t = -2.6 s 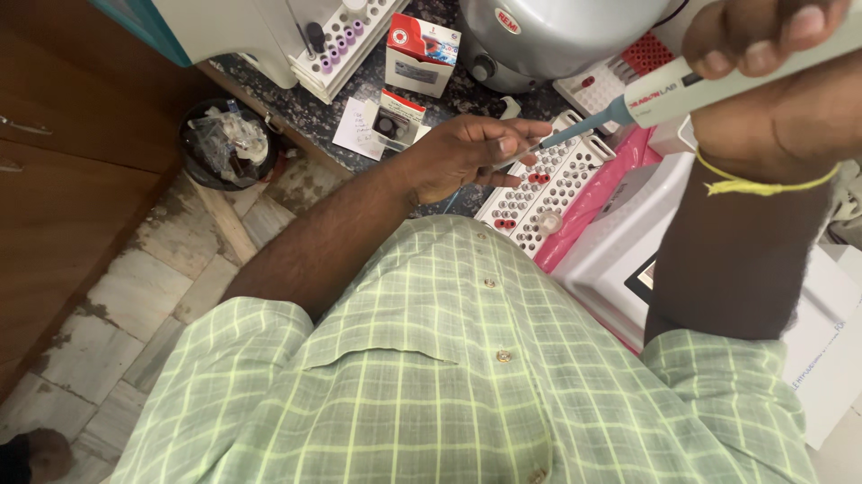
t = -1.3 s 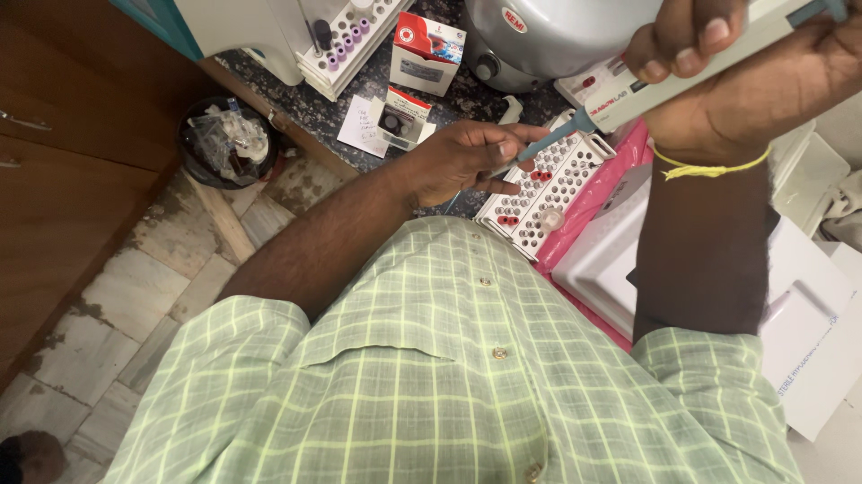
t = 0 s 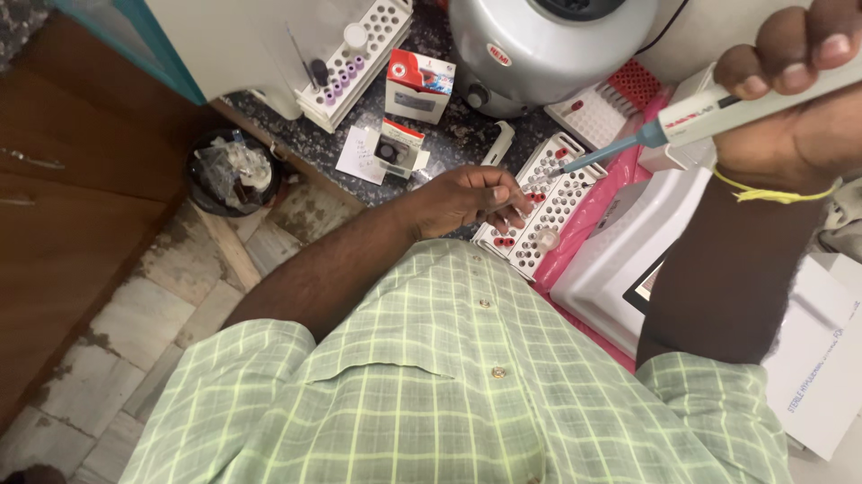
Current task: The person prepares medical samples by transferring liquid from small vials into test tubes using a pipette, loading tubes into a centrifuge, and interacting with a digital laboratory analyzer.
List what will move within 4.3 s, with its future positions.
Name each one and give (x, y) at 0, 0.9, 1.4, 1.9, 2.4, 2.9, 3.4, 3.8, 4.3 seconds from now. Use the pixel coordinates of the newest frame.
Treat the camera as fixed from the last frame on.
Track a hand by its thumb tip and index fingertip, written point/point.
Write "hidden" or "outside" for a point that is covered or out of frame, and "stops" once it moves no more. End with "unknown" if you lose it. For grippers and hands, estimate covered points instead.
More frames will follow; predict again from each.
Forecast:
white and blue micropipette with red lettering: (741, 108) (801, 436) outside (802, 478) (804, 470) (855, 395) (810, 296) (775, 271) (720, 248)
clear test tube: (509, 196) (585, 218) hidden hidden hidden hidden hidden hidden hidden
clear test tube: hidden hidden hidden hidden (608, 210) (608, 249) (560, 254) (546, 256) (535, 254)
small clear pipette tip: (539, 180) (651, 326) (673, 357) (667, 356) (663, 356) (664, 292) (603, 258) (580, 255) (557, 255)
left hand: (507, 190)/(519, 203) (585, 224)/(591, 216) (571, 223)/(587, 218) (575, 223)/(587, 221) (612, 214)/(614, 206) (614, 236)/(617, 240) (570, 246)/(575, 255) (564, 244)/(568, 255) (563, 239)/(566, 251)
right hand: outside/(804, 95) outside outside outside outside outside outside outside/(854, 266) outside/(768, 237)

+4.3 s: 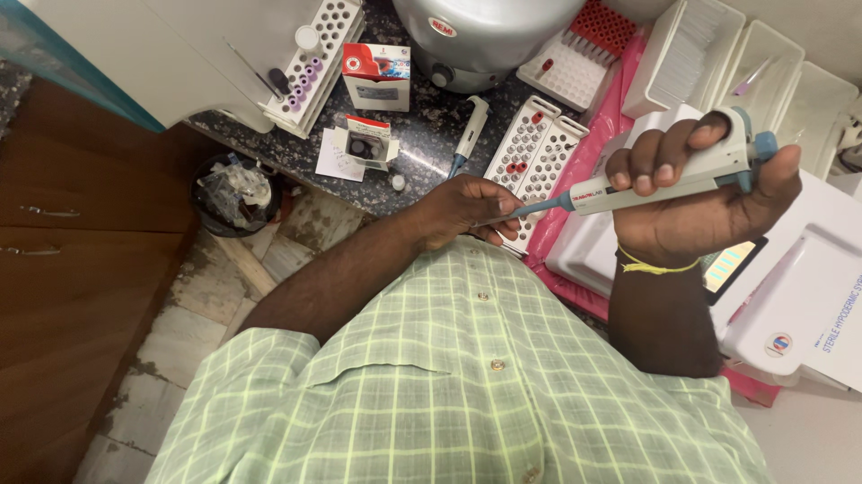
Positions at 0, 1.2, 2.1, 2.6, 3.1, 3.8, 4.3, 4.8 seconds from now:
white and blue micropipette with red lettering: (653, 184) (676, 200) (765, 276) (750, 276) (770, 278) (840, 304) (837, 257) (672, 231)
clear test tube: (488, 222) (494, 227) (491, 184) (497, 173) (533, 165) (573, 179) hidden hidden
small clear pipette tip: (496, 219) (504, 223) (579, 258) (575, 268) (589, 267) (628, 268) (616, 238) (514, 241)
left hand: (510, 201)/(520, 213) (511, 214)/(518, 223) (499, 188)/(491, 177) (510, 182)/(507, 171) (547, 172)/(546, 161) (569, 182)/(580, 177) (585, 224)/(595, 228) (518, 239)/(519, 249)
right hand: (804, 161)/(694, 164) (837, 180)/(742, 184) outside/(828, 284) outside/(799, 285) (860, 315)/(797, 292) outside/(833, 332) (861, 319)/(821, 277) (739, 238)/(713, 208)

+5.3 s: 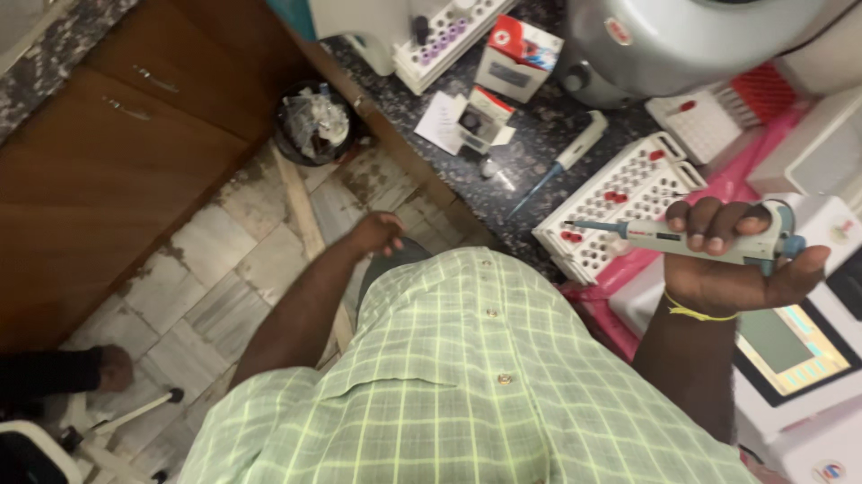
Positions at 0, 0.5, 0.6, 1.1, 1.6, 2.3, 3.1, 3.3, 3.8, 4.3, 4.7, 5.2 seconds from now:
white and blue micropipette with red lettering: (684, 239) (576, 188) (545, 163) (531, 175) (546, 150) stops
small dark vial with white neck: (489, 169) (489, 169) (489, 169) (489, 169) (489, 169) (492, 185) (457, 213) (457, 221) (459, 229) (456, 221) (462, 216) (471, 210)
small white vial cap: (490, 168) (490, 168) (490, 168) (490, 168) (490, 168) (491, 182) (448, 208) (447, 217) (449, 227) (445, 215) (451, 207) (455, 179)
left hand: (401, 226)/(405, 231) (283, 201)/(280, 180) (277, 234)/(276, 224) (261, 228)/(267, 226) (287, 252)/(291, 252) (316, 247)/(313, 244) (431, 210)/(445, 190) (430, 212)/(448, 195) (444, 225)/(451, 206) (452, 190)/(430, 203) (437, 204)/(460, 182) (464, 188)/(443, 172)
right hand: (827, 264)/(740, 247) (598, 232)/(593, 199) (550, 213)/(554, 188) (501, 221)/(508, 199) (509, 194)/(515, 175) (477, 187)/(491, 175) (433, 219)/(435, 200) (435, 225)/(443, 203) (439, 229)/(446, 217) (435, 225)/(447, 199) (443, 220)/(457, 194) (455, 214)/(467, 192)

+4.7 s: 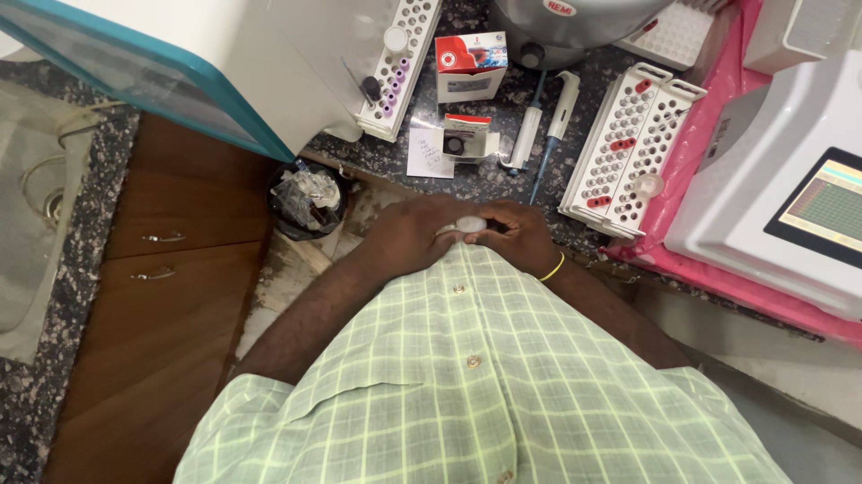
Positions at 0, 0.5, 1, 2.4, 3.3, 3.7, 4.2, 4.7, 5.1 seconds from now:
white micropipette with long blue tip: (556, 126) (556, 126) (556, 126) (556, 126) (553, 120) (552, 119) (699, 155) (612, 232) (477, 265)
small dark vial with white neck: (482, 226) (487, 214) (499, 206) (475, 195) (440, 194) (421, 201) (430, 208) (404, 231) (401, 239)
small white vial cap: (469, 225) (462, 197) (453, 155) (447, 147) stops
left hand: (459, 235)/(471, 205) (476, 207)/(449, 200) (457, 165)/(457, 141) (479, 207)/(477, 178) (449, 205)/(446, 184) (430, 213)/(427, 191) (435, 224)/(437, 201) (405, 247)/(405, 223) (400, 256)/(400, 231)
right hand: (468, 240)/(469, 211) (476, 230)/(477, 204) (489, 215)/(493, 194) (471, 205)/(487, 187) (549, 108)/(575, 109) (541, 107)/(565, 99) (666, 131)/(721, 109) (761, 232)/(669, 223) (614, 311)/(553, 253)

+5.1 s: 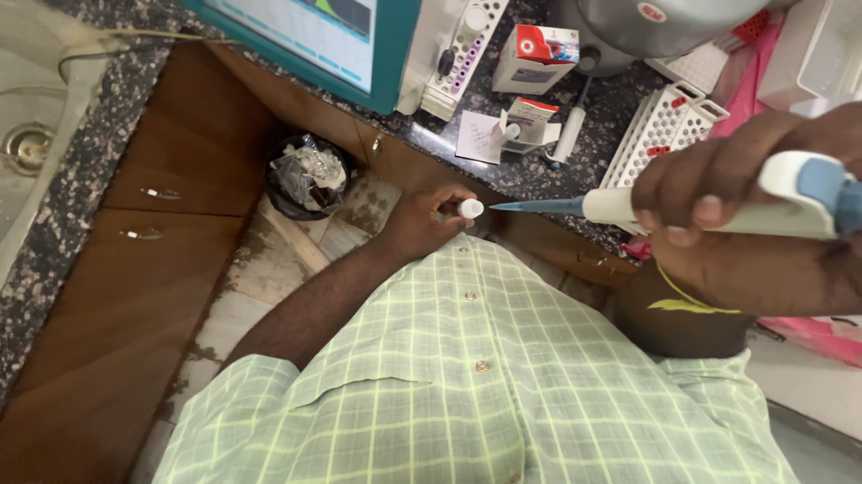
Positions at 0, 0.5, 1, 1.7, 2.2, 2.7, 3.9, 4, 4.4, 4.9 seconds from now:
white micropipette with long blue tip: (673, 207) (612, 193) (597, 195) (692, 171) (733, 169) (726, 177) (774, 190) (802, 195) outside outside
small dark vial with white neck: (466, 208) (470, 210) (472, 210) (480, 207) (488, 206) (497, 205) (505, 198) (504, 195) (512, 188) (510, 177)
left hand: (469, 224)/(472, 200) (472, 225)/(473, 202) (474, 222)/(477, 203) (482, 222)/(485, 202) (486, 221)/(494, 196) (497, 220)/(503, 194) (506, 212)/(512, 187) (506, 210)/(510, 186) (513, 203)/(516, 180) (509, 186)/(514, 171)
right hand: (851, 245)/(766, 198) (779, 190)/(666, 186) (748, 203)/(634, 202) outside/(769, 166) outside/(809, 159) outside/(816, 171) outside/(859, 185) outside outside outside

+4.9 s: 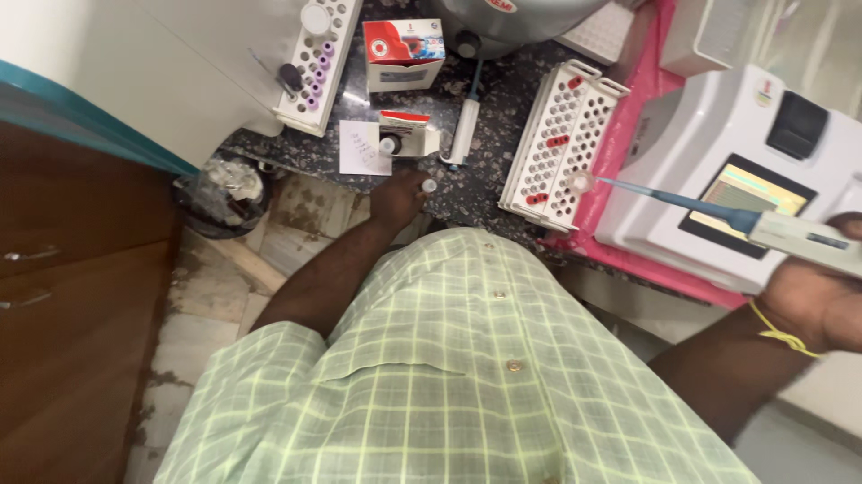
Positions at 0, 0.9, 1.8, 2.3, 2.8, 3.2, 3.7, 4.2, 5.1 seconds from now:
white micropipette with long blue tip: (808, 242) hidden (855, 316) (828, 324) (840, 323) (844, 325) (816, 249) (734, 178) (634, 154)
clear test tube: hidden hidden (638, 122) (629, 127) (630, 120) (631, 114) (538, 172) (466, 199) (456, 211)
small dark vial with white neck: (427, 187) hidden hidden hidden hidden hidden hidden hidden (481, 178)
left hand: (428, 196)/(430, 181) (588, 173)/(595, 136) (644, 116)/(646, 111) (626, 128)/(636, 121) (610, 146)/(617, 148) (639, 114)/(637, 110) (546, 155)/(550, 155) (475, 186)/(488, 185) (474, 193)/(485, 204)

